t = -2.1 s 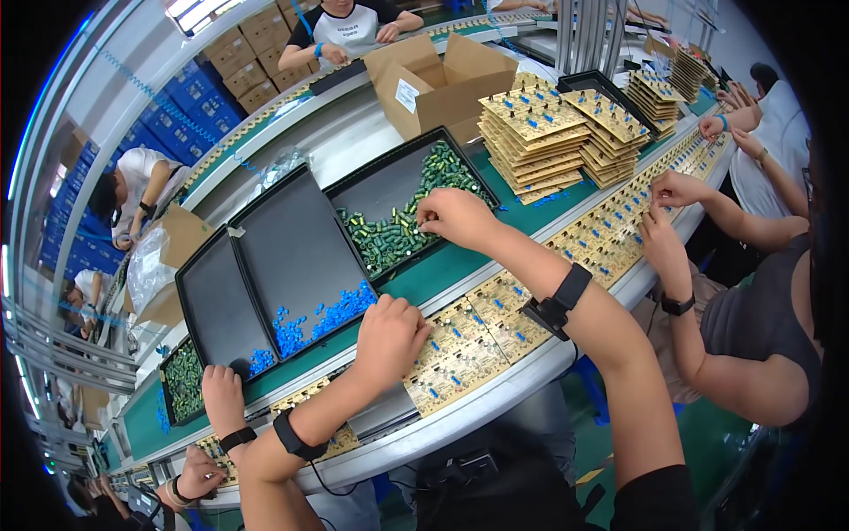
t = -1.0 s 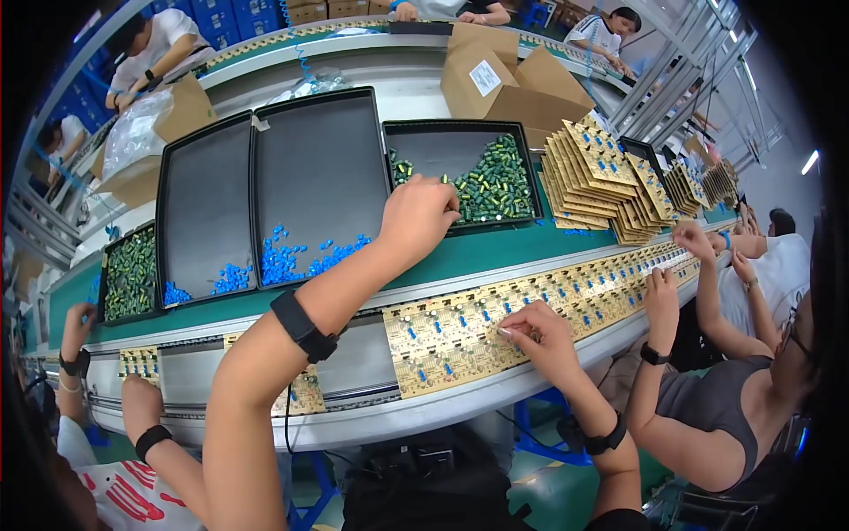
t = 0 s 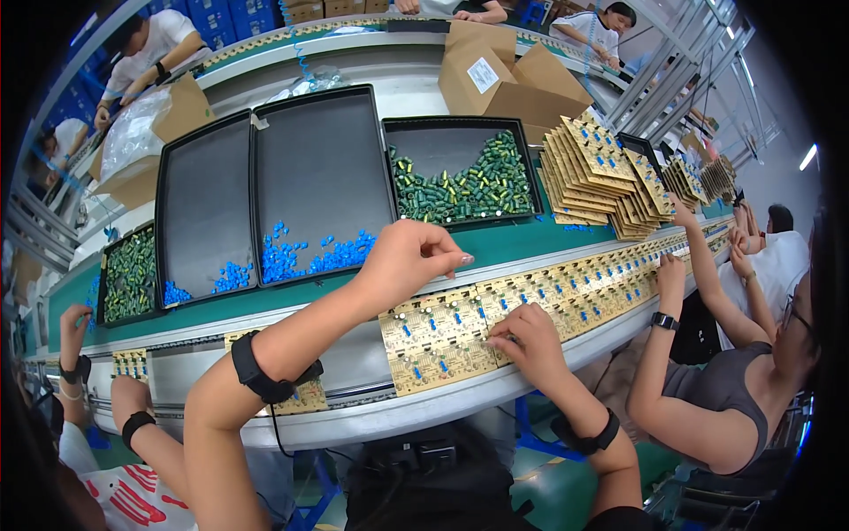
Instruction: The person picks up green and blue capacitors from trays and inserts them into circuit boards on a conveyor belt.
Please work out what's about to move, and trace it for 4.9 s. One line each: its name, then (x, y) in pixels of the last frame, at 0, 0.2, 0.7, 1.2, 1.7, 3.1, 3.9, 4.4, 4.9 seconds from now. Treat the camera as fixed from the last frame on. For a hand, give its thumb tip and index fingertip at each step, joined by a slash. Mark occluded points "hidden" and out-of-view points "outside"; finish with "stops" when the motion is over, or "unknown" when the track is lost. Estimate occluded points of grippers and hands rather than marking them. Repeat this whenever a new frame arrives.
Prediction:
green capacitor: (466, 259) (452, 258) (420, 323) hidden hidden hidden hidden hidden hidden
green capacitor: hidden hidden hidden hidden (457, 200) (479, 340) (445, 352) hidden hidden
green capacitor: hidden hidden hidden hidden hidden hidden (390, 306) (381, 347) hidden
left hand: (462, 261)/(457, 265) (457, 261)/(462, 279) (426, 331)/(427, 326) (426, 351)/(426, 346) (422, 353)/(423, 347) (448, 210)/(447, 204) (386, 300)/(395, 303) (385, 358)/(385, 351) (380, 367)/(379, 360)
right hand: (492, 344)/(499, 337) (483, 348)/(490, 337) (463, 211)/(482, 203) (452, 205)/(457, 201) (465, 211)/(456, 201) (469, 348)/(467, 339) (433, 316)/(433, 304) (372, 242)/(368, 242) (360, 239)/(362, 231)

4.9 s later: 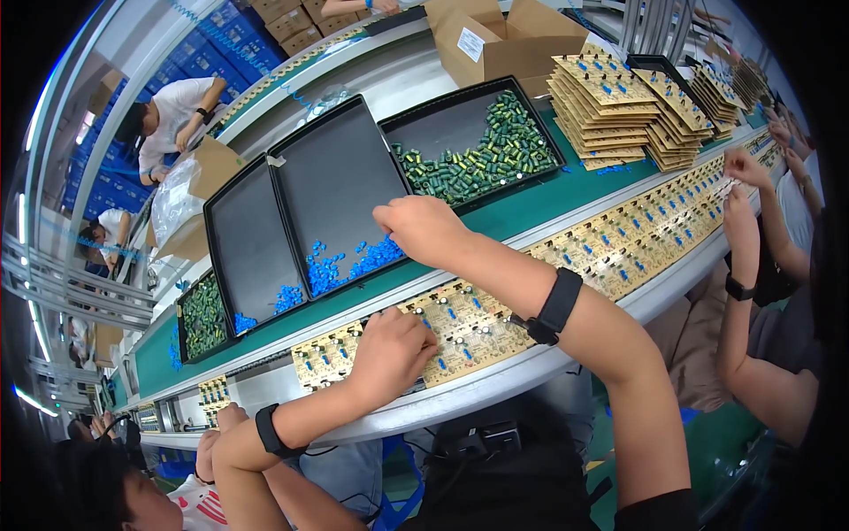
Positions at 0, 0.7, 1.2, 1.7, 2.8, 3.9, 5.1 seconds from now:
blue capacitor: hidden hidden (500, 338) (499, 343) (507, 356) hidden hidden
left hand: (432, 354)/(429, 347) (421, 330)/(410, 318) (398, 243)/(395, 237) (391, 231)/(387, 230) (391, 264)/(394, 255) (446, 373)/(467, 356) (450, 202)/(454, 190)
right hand: (392, 236)/(392, 228) (401, 230)/(400, 230) (506, 345)/(501, 335) (507, 347)/(504, 342) (495, 351)/(501, 350) (472, 185)/(478, 172) (553, 256)/(546, 247)

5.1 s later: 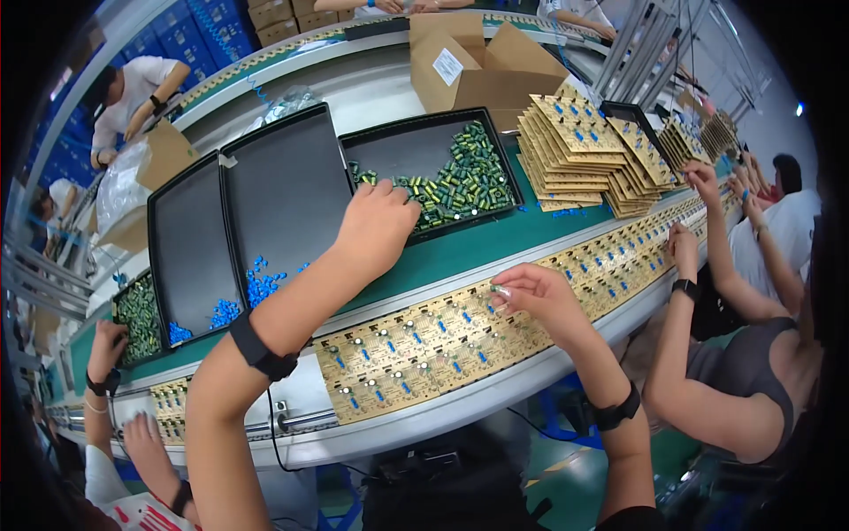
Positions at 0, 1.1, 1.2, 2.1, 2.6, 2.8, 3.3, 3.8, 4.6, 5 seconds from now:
green capacitor: hidden hidden hidden hidden (431, 195) (431, 196) (481, 258) (507, 288) (468, 304) (427, 311)
green capacitor: hidden hidden hidden hidden hidden hidden hidden hidden (414, 245) (390, 253)
left hand: (404, 229)/(409, 217) (401, 240)/(399, 233) (402, 243)/(401, 236) (422, 309)/(419, 304) (417, 313)/(413, 309) (418, 316)/(412, 310) (421, 279)/(410, 272) (410, 227)/(408, 219) (414, 256)/(412, 239) (389, 262)/(385, 244)
right hand: (503, 293)/(496, 284) (493, 294)/(492, 287) (493, 294)/(492, 287) (432, 217)/(440, 203) (429, 202)/(441, 194) (430, 202)/(439, 195) (481, 260)/(477, 254) (509, 292)/(505, 284) (471, 308)/(476, 302) (430, 318)/(434, 313)

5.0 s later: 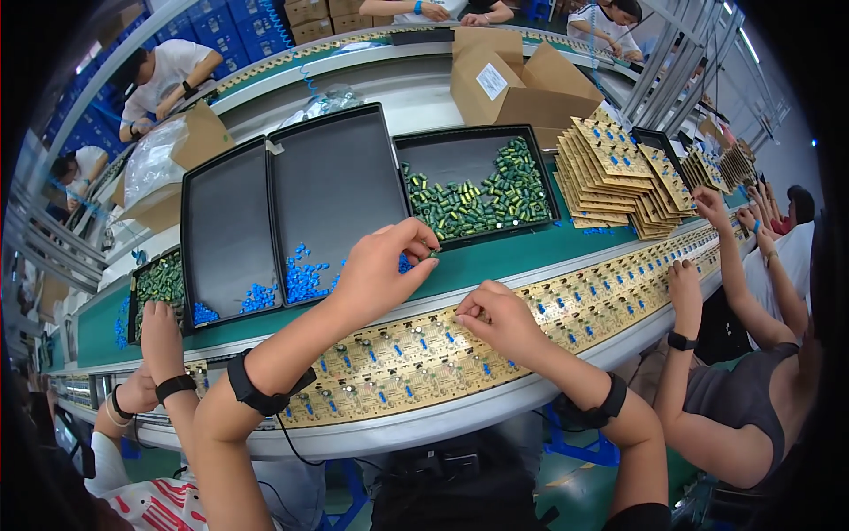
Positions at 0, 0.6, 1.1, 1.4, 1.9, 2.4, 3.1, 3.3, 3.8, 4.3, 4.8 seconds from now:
green capacitor: (459, 315) (442, 319) (441, 323) hidden hidden hidden hidden hidden hidden hidden hidden
green capacitor: (434, 254) (412, 271) (401, 287) (395, 297) hidden hidden hidden hidden hidden hidden hidden
green capacitor: hidden hidden hidden hidden hidden hidden hidden hidden hidden (409, 275) (390, 328)
left hand: (432, 262)/(430, 244) (408, 278)/(406, 263) (397, 291)/(404, 282) (392, 295)/(403, 291) (380, 333)/(376, 327) (382, 339)/(376, 333) (449, 220)/(451, 218) (454, 225)/(459, 223) (453, 226)/(453, 216) (412, 282)/(418, 268) (384, 326)/(397, 326)
right hand: (461, 322)/(465, 317) (443, 320)/(449, 316) (442, 322)/(449, 317) (438, 331)/(439, 320) (441, 217)/(453, 205) (446, 214)/(442, 207) (464, 356)/(456, 347) (472, 357)/(464, 347) (469, 365)/(460, 357) (467, 368)/(457, 362) (451, 353)/(450, 345)

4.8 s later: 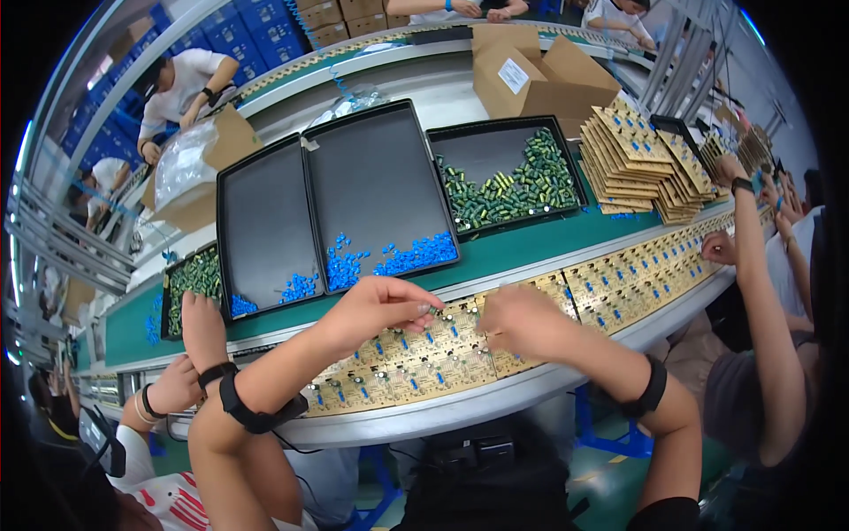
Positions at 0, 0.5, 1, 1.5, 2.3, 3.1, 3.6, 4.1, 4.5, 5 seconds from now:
green capacitor: (431, 311) (427, 358) hidden hidden hidden hidden hidden hidden hidden hidden
green capacitor: hidden hidden (487, 198) (481, 349) (475, 354) (464, 352) (454, 353) (445, 353) hidden hidden
green capacitor: hidden hidden hidden hidden hidden (488, 222) (407, 286) (407, 323) (394, 347) (405, 343)
left hand: (426, 308)/(438, 308) (423, 361)/(430, 355) (428, 372)/(432, 366) (484, 216)/(484, 212) (490, 204)/(495, 201) (493, 234)/(485, 221) (404, 276)/(414, 285) (401, 315)/(410, 315) (393, 350)/(402, 345) (399, 341)/(411, 338)
right hand: (489, 337)/(487, 329) (482, 211)/(489, 200) (483, 204)/(484, 193) (487, 351)/(475, 337) (483, 356)/(476, 349) (475, 356)/(468, 346) (464, 358)/(455, 355) (454, 360)/(451, 350) (451, 354)/(447, 354) (443, 356)/(435, 352)

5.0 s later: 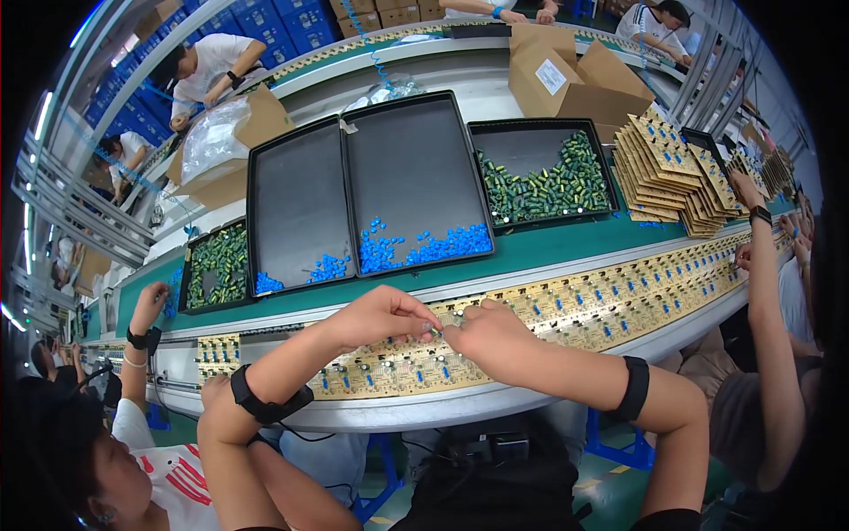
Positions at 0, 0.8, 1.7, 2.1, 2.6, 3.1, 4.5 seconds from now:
left hand: (428, 329)/(439, 328) (371, 344)/(377, 340) (329, 341)/(334, 341) (316, 348)/(323, 353) (314, 362)/(319, 363) (316, 371)/(321, 361) (466, 252)/(461, 243)
right hand: (469, 348)/(462, 343) (442, 249)/(443, 239) (441, 235)/(442, 227) (440, 235)/(439, 227) (446, 235)/(444, 227) (438, 230)/(434, 221) (535, 198)/(537, 186)

